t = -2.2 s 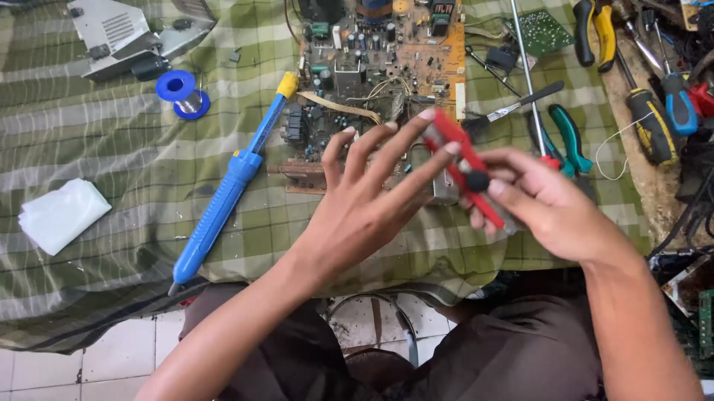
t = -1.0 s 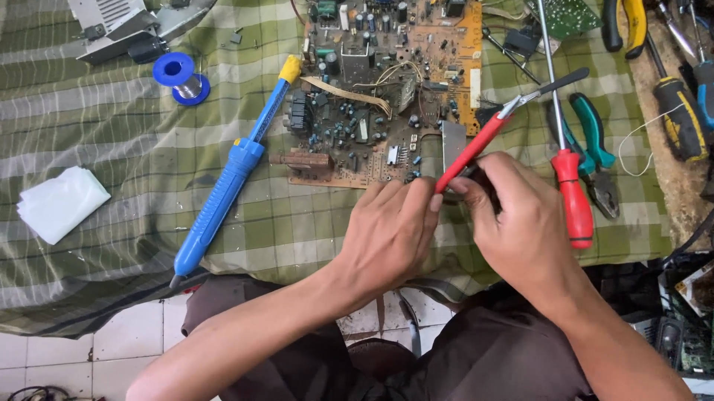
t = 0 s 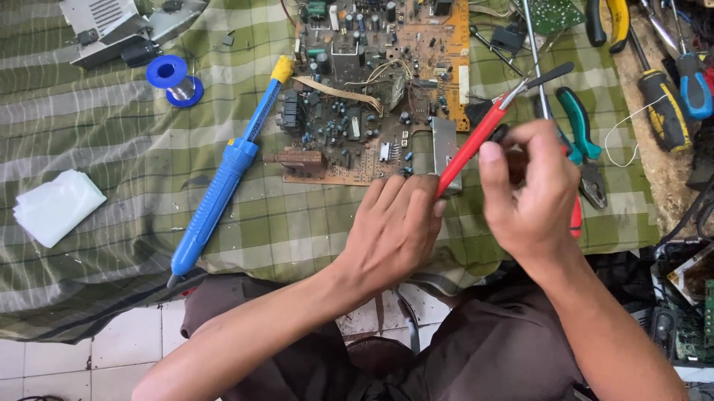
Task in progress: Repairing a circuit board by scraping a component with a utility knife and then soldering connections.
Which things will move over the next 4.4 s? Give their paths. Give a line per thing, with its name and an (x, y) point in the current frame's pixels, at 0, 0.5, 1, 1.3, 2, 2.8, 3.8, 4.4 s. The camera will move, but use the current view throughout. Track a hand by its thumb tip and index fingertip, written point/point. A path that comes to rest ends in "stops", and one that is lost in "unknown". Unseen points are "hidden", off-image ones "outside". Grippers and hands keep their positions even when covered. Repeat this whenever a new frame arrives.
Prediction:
red utility knife: (473, 145) (486, 135) (557, 146) (518, 146) (460, 194) (472, 197) (450, 183) (451, 181)
gray metal heat sink plate: (444, 150) (444, 150) (444, 150) (449, 163) (406, 141) (409, 129) (399, 118) (396, 110)
left hand: (440, 203)/(435, 194) (432, 208)/(437, 178) (471, 218)/(410, 176) (460, 198)/(422, 160) (401, 184)/(371, 144) (406, 171)/(367, 143) (396, 157)/(359, 135) (390, 151)/(356, 132)
right hand: (486, 151)/(504, 155) (507, 133)/(487, 152) (543, 125)/(543, 113) (499, 155)/(504, 139) (444, 204)/(443, 163) (456, 199)/(456, 168) (433, 182)/(431, 149) (434, 178)/(435, 153)

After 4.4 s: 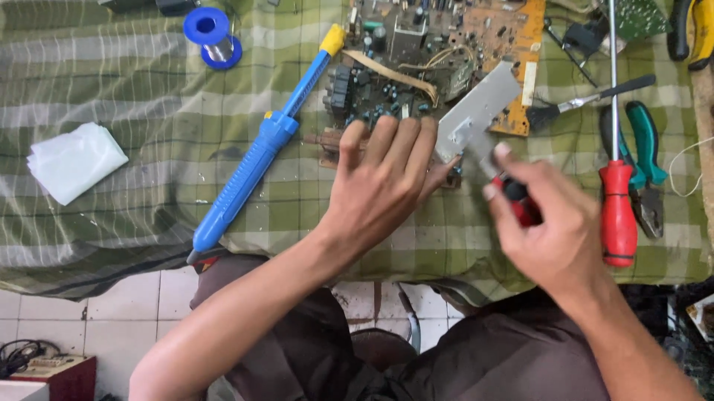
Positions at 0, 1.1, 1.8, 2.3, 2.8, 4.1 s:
red utility knife: (515, 195) (512, 201) (520, 193) (512, 192) (563, 191) (548, 179)
gray metal heat sink plate: (477, 110) (474, 106) (476, 110) (473, 109) (472, 173) (425, 172)
left hand: (454, 154)/(422, 128) (455, 152)/(415, 123) (456, 155)/(419, 125) (454, 154)/(419, 124) (402, 162)/(450, 132) (411, 142)/(471, 167)
right hand: (494, 189)/(502, 162) (487, 196)/(496, 172) (495, 184)/(507, 161) (487, 188)/(499, 169) (501, 205)/(556, 139) (523, 181)/(530, 148)

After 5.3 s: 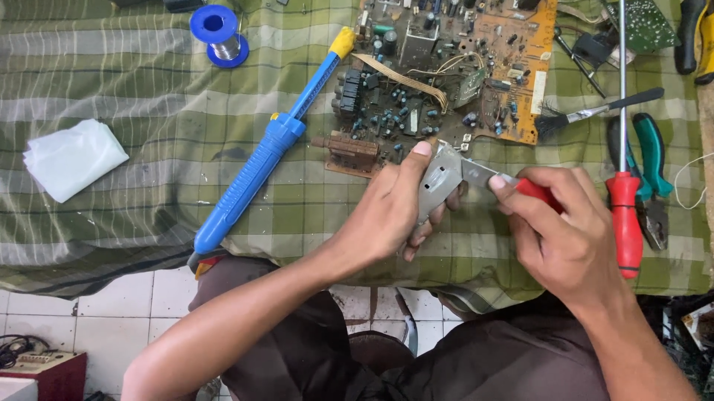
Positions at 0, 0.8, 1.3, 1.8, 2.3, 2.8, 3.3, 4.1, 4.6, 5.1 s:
red utility knife: (538, 194) (536, 196) (538, 208) (528, 208) (517, 217) (517, 221) (526, 212) (524, 209) (526, 203) (519, 211)
gray metal heat sink plate: (437, 185) (440, 183) (433, 201) (422, 219) (420, 220) (419, 230) (420, 222) (425, 207) (427, 204) (435, 205)
left hand: (420, 142)/(450, 214) (423, 142)/(453, 215) (443, 155)/(393, 221) (442, 180)/(411, 253) (436, 185)/(406, 249) (440, 193)/(405, 261) (439, 186)/(395, 248) (434, 160)/(387, 207) (435, 154)/(386, 211) (438, 155)/(392, 218)
right hand: (516, 193)/(498, 185) (512, 197)/(504, 196) (500, 213)/(491, 203) (490, 221)/(486, 214) (482, 236)/(483, 229) (484, 235)/(486, 233) (489, 229)/(496, 223) (483, 218)/(501, 220) (486, 206)/(496, 207) (480, 215)/(494, 218)

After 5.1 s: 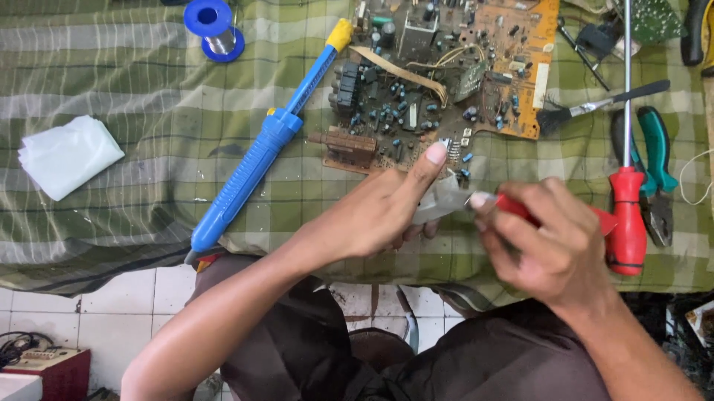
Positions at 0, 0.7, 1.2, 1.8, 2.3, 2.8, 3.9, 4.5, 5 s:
red utility knife: (520, 209) (521, 208) (535, 200) (536, 199) (528, 202) (528, 206) (526, 206) (524, 209) (520, 207)
gray metal heat sink plate: (433, 205) (433, 205) (435, 200) (437, 201) (436, 191) (433, 179) (439, 175) (445, 178) (447, 183)
left hand: (435, 155)/(390, 219) (429, 162)/(390, 221) (433, 154)/(387, 211) (435, 157)/(391, 216) (436, 140)/(395, 222) (425, 132)/(430, 226) (419, 134)/(449, 214) (423, 138)/(451, 219) (426, 151)/(453, 230)
right hand: (480, 214)/(494, 217) (482, 211)/(492, 209) (492, 206)/(506, 206) (498, 201)/(510, 209) (495, 201)/(508, 214) (489, 213)/(485, 199) (527, 195)/(519, 180) (529, 206)/(520, 194) (524, 203)/(518, 187)

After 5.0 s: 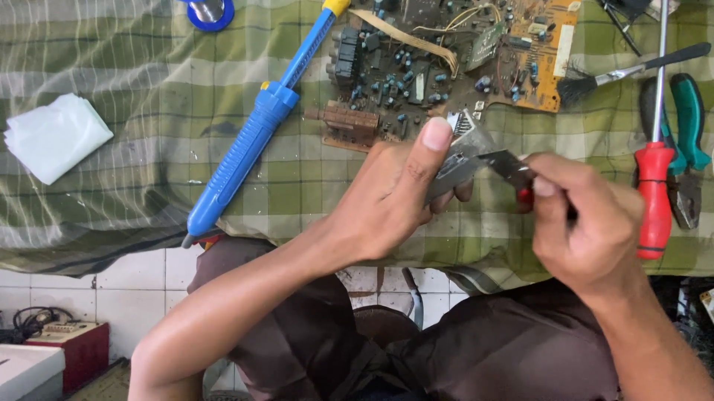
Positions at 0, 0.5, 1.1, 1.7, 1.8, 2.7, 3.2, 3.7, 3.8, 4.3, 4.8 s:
red utility knife: (538, 189) (519, 198) (526, 191) (543, 188) (530, 197) (563, 188) (558, 192) (562, 196) (559, 198) (572, 185) (587, 180)
gray metal heat sink plate: (456, 164) (457, 170) (455, 165) (458, 161) (459, 167) (460, 204) (458, 203) (463, 209) (463, 212) (458, 202) (464, 199)
left hand: (433, 126)/(461, 216) (438, 134)/(422, 224) (436, 134)/(424, 224) (444, 129)/(424, 230) (446, 131)/(415, 220) (482, 169)/(438, 245) (474, 173)/(412, 223) (484, 181)/(418, 234) (482, 184)/(437, 245) (472, 172)/(406, 211) (478, 169)/(409, 209)
right hand: (542, 185)/(536, 167) (526, 189)/(518, 173) (527, 186)/(521, 169) (555, 176)/(544, 160) (535, 189)/(526, 173) (525, 187)/(523, 181) (515, 179)/(520, 187) (516, 182)/(524, 190) (514, 190)/(522, 195) (518, 183)/(526, 194) (518, 180)/(529, 190)

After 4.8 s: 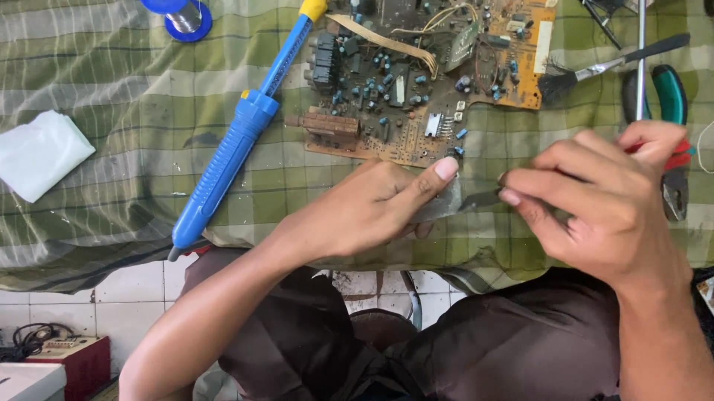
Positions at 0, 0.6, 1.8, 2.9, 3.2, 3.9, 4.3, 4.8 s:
red utility knife: (563, 178) (540, 198) (544, 187) (531, 202) (528, 199) (521, 197) (530, 185) (518, 198)
gray metal heat sink plate: (438, 204) (442, 212) (430, 217) (405, 216) (406, 213) (406, 207) (402, 202) (401, 204)
left hand: (450, 173)/(385, 216) (451, 176)/(412, 253) (447, 184)/(377, 220) (416, 158)/(380, 248) (420, 155)/(388, 254) (407, 165)/(372, 223) (399, 163)/(366, 211) (403, 162)/(358, 215)
right hand: (496, 181)/(508, 191) (498, 190)/(503, 204) (491, 179)/(501, 199) (491, 220)/(477, 196) (483, 205)/(477, 196) (469, 215)/(476, 190) (471, 188)/(489, 175) (460, 206)/(478, 191)

